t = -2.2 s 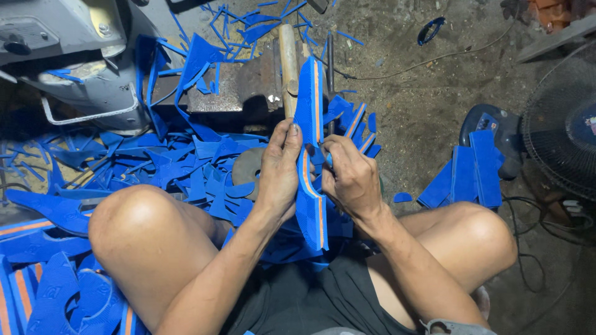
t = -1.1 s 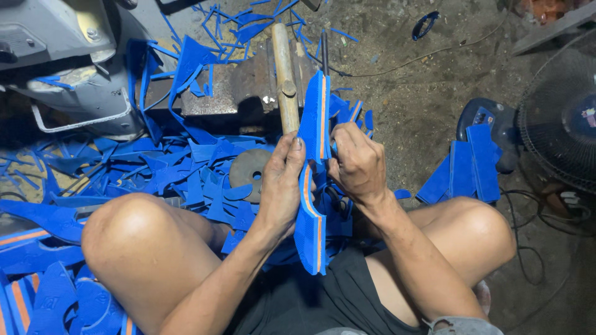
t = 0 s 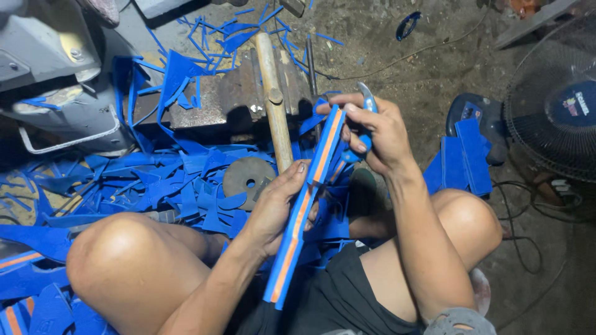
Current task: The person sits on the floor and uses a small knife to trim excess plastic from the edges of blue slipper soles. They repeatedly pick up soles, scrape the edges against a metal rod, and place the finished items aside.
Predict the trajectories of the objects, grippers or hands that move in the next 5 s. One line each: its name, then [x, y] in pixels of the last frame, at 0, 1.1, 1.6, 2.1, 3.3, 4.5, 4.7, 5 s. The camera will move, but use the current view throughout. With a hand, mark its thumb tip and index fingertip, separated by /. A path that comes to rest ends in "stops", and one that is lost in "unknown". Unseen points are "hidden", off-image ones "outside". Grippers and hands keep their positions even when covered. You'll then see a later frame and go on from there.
small blue-handled knife: [367, 119] [291, 212] [292, 216] [297, 208] [328, 165] [325, 168] [323, 166] [317, 163]
notched blue sole with orange stripe: [305, 200] [227, 127] [230, 131] [253, 137] [275, 151] [302, 181] [303, 181] [300, 185]
left hand: [304, 167]/[320, 169] [191, 132]/[201, 116] [201, 131]/[214, 117] [227, 134]/[248, 126] [251, 144]/[270, 136] [298, 156]/[295, 139] [302, 157]/[297, 142] [298, 158]/[292, 142]
right hand: [351, 108]/[335, 102] [296, 213]/[280, 198] [297, 212]/[286, 199] [284, 199]/[286, 183] [303, 170]/[291, 147] [319, 165]/[320, 145] [318, 166]/[320, 145] [320, 161]/[318, 145]

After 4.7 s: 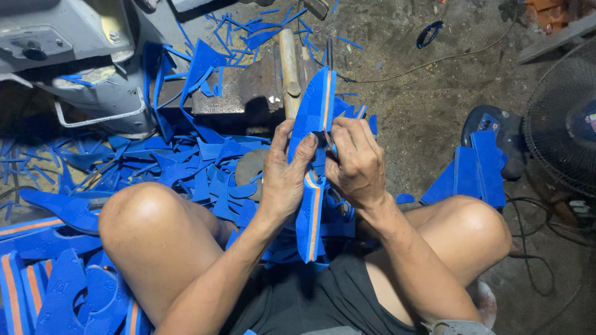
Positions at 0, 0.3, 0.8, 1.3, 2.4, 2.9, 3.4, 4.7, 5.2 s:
small blue-handled knife: [333, 149] [328, 146] hidden hidden [306, 194] [300, 197] hidden [324, 149] [340, 144]
notched blue sole with orange stripe: [313, 163] [310, 166] [315, 177] [322, 185] [251, 102] [257, 108] [280, 119] [36, 152] outside
left hand: [314, 138]/[309, 125] [310, 138]/[305, 124] [317, 147]/[313, 135] [327, 158]/[323, 145] [226, 113]/[251, 118] [224, 115]/[249, 118] [250, 122]/[272, 126] outside outside
right hand: [328, 149]/[331, 127] [330, 145]/[329, 128] [341, 135]/[342, 123] [349, 111]/[358, 112] [302, 193]/[293, 175] [302, 188]/[293, 178] [307, 177]/[300, 165] [317, 157]/[306, 157] [326, 148]/[317, 145]

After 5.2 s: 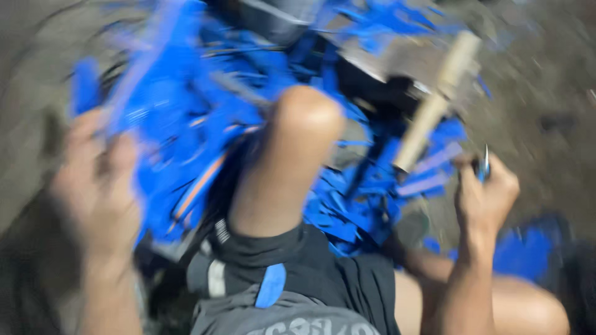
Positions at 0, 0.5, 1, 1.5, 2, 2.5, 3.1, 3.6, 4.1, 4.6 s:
small blue-handled knife: [484, 167] outside [501, 303] [487, 292] [589, 254] [501, 192] [495, 174] [527, 167] [503, 190] [496, 173]
notched blue sole with orange stripe: [149, 65] [441, 202] [418, 180] stops
rectangular layered blue sole blank: [527, 270] [527, 270] [527, 270] [535, 269] outside [444, 78] [478, 60] [490, 47] [551, 38] [478, 78]
left hand: [127, 144]/[115, 122] [438, 220]/[442, 200] [428, 184]/[438, 172] [418, 194]/[417, 182] [532, 189]/[513, 168] [420, 53]/[441, 65] [444, 60]/[430, 56] [484, 133]/[478, 126] [485, 101]/[492, 80] [438, 85]/[456, 97]
right hand: [468, 163]/[459, 155] outside [489, 287]/[507, 300] [480, 277]/[484, 284] [577, 246]/[558, 227] [482, 174]/[493, 162] [473, 151]/[486, 154] [502, 147]/[510, 162] [487, 158]/[512, 167] [477, 161]/[495, 149]

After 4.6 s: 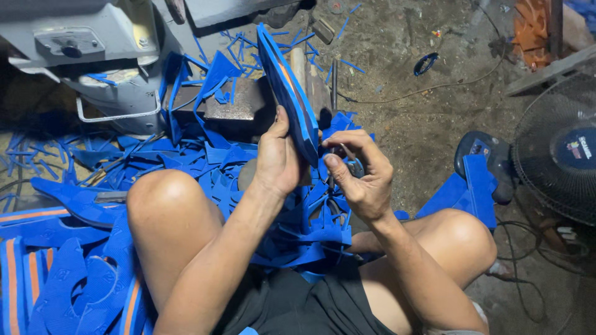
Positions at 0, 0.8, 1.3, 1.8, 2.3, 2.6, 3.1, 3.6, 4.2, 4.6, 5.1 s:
small blue-handled knife: [346, 160] [391, 133] [375, 134] [389, 133] [358, 178] [349, 179] [358, 177] [351, 176] [371, 148] [372, 140] [359, 149]
rectangular layered blue sole blank: [289, 95] [263, 99] [251, 111] [252, 109] [273, 95] [273, 103] [278, 92] [285, 114] [269, 79] [252, 101] [255, 94]
left hand: [279, 108]/[300, 108] [316, 122]/[314, 107] [319, 129]/[310, 115] [319, 131]/[310, 116] [281, 110]/[317, 114] [278, 104]/[316, 119] [265, 103]/[302, 123] [263, 103]/[297, 124] [307, 116]/[303, 102] [331, 137]/[329, 138] [315, 124]/[314, 109]
right hand: [327, 158]/[333, 143] [357, 136]/[369, 123] [342, 140]/[350, 124] [348, 129]/[366, 125] [342, 162]/[347, 161] [331, 167]/[335, 162] [337, 167]/[345, 155] [341, 168]/[335, 154] [345, 143]/[350, 144] [345, 135]/[348, 132] [334, 136]/[348, 126]

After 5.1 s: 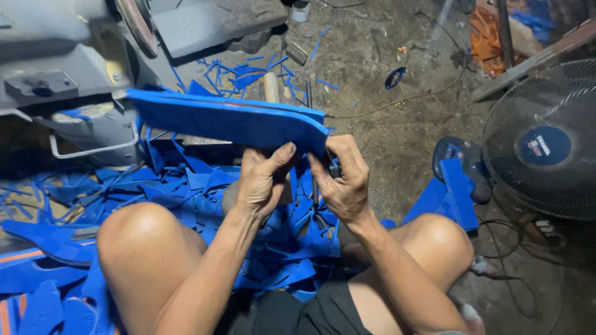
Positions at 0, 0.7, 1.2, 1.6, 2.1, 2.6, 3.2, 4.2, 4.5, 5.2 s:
small blue-handled knife: [333, 166] [318, 177] [310, 194] [304, 209] [321, 180] [326, 177] [328, 173] [335, 170] [338, 165] [335, 169]
rectangular layered blue sole blank: [231, 121] [254, 131] [259, 122] [257, 142] [260, 146] [258, 147] [265, 150] [280, 151] [284, 157] [288, 171]
left hand: [291, 145]/[288, 131] [292, 149]/[293, 138] [256, 134]/[284, 143] [227, 123]/[257, 129] [231, 127]/[260, 134] [232, 130]/[259, 135] [242, 132]/[258, 142] [260, 138]/[279, 146] [266, 144]/[284, 149] [273, 158]/[290, 163]
right hand: [309, 155]/[321, 145] [309, 166]/[314, 156] [288, 180]/[286, 165] [298, 191]/[288, 175] [297, 181]/[291, 170] [298, 176]/[298, 172] [297, 179]/[296, 176] [294, 182]/[293, 173] [299, 172]/[299, 167] [304, 175]/[304, 175]

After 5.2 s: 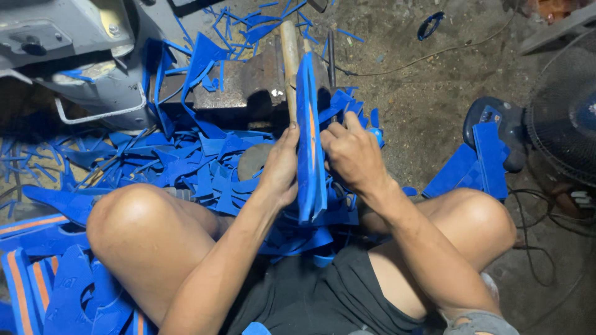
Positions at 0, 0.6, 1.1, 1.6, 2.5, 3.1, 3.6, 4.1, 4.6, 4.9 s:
small blue-handled knife: [363, 137] hidden hidden hidden [389, 103] [403, 100] [337, 154] [345, 145] [346, 141] [345, 140]
rectangular layered blue sole blank: [310, 138] [305, 148] [302, 147] [300, 150] [286, 148] [270, 92] [277, 94] [283, 104] stops
curved blue foam offcut: hidden hidden hidden hidden [364, 113] [368, 147] hidden hidden hidden hidden
left hand: [294, 123]/[313, 129] [288, 126]/[307, 130] [286, 126]/[301, 128] [284, 124]/[294, 128] [281, 127]/[299, 149] [259, 120]/[285, 112] [246, 83]/[277, 79] [254, 92]/[288, 94] [258, 93]/[278, 95] [258, 92]/[276, 95]
right hand: [328, 143]/[328, 143] [321, 139]/[318, 130] [314, 116]/[321, 112] [313, 91]/[316, 89] [374, 100]/[378, 99] [383, 92]/[375, 91] [332, 144]/[325, 122] [327, 146]/[321, 124] [323, 138]/[325, 133] [326, 150]/[328, 143]

